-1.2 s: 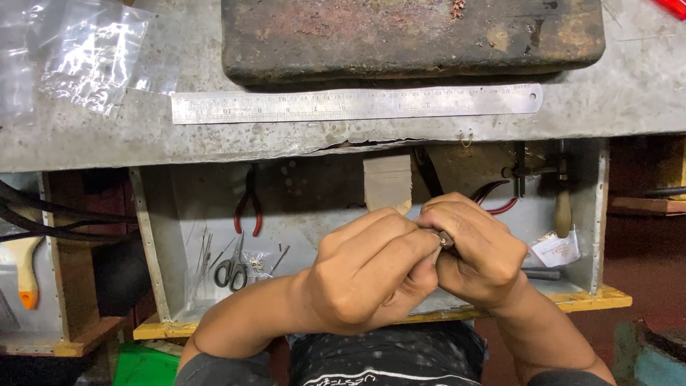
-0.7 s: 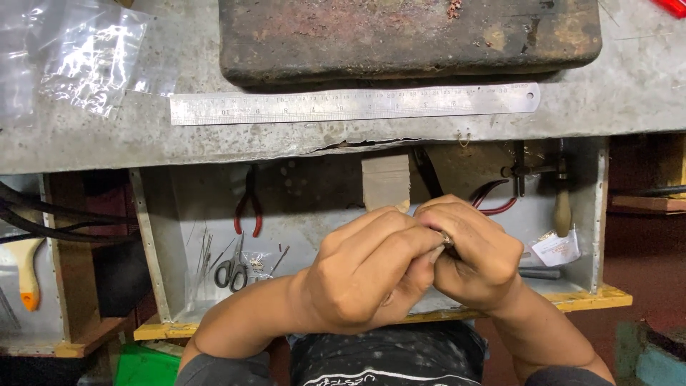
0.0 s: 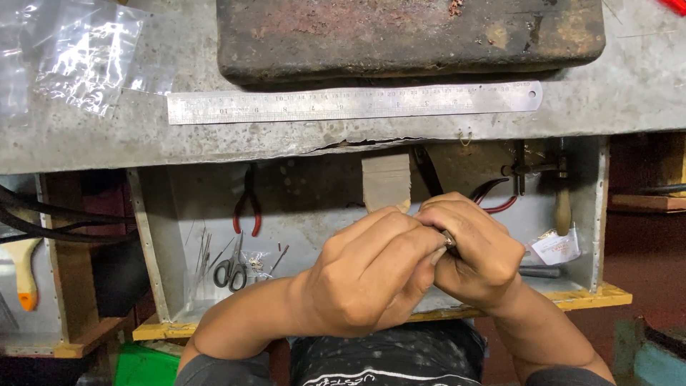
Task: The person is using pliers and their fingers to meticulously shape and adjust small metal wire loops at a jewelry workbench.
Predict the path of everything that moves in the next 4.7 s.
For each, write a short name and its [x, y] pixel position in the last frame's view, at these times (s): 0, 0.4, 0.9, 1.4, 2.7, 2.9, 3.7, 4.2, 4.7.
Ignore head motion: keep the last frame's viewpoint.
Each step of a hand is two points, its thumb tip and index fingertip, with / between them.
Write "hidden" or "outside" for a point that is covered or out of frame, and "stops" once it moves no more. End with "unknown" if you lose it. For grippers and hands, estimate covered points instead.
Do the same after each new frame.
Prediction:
black metal pliers: [453, 248] [454, 249] [480, 227] [507, 259] outside outside [467, 239] [504, 211] [493, 183]
small wire loop chain: [446, 241] [448, 241] [436, 230] [448, 247] [343, 206] [346, 206] [413, 214] [403, 211] [376, 232]
left hand: [435, 264]/[438, 238] [434, 261]/[439, 239] [426, 233]/[429, 234] [441, 246]/[450, 241] [337, 212]/[345, 221] [338, 210]/[344, 222] [408, 216]/[415, 213] [399, 214]/[400, 223] [372, 231]/[378, 233]
right hand: [426, 231]/[422, 217] [426, 235]/[425, 219] [447, 215]/[440, 199] [457, 242]/[454, 240] outside outside [422, 222]/[431, 208] [487, 222]/[491, 206] [504, 213]/[476, 195]

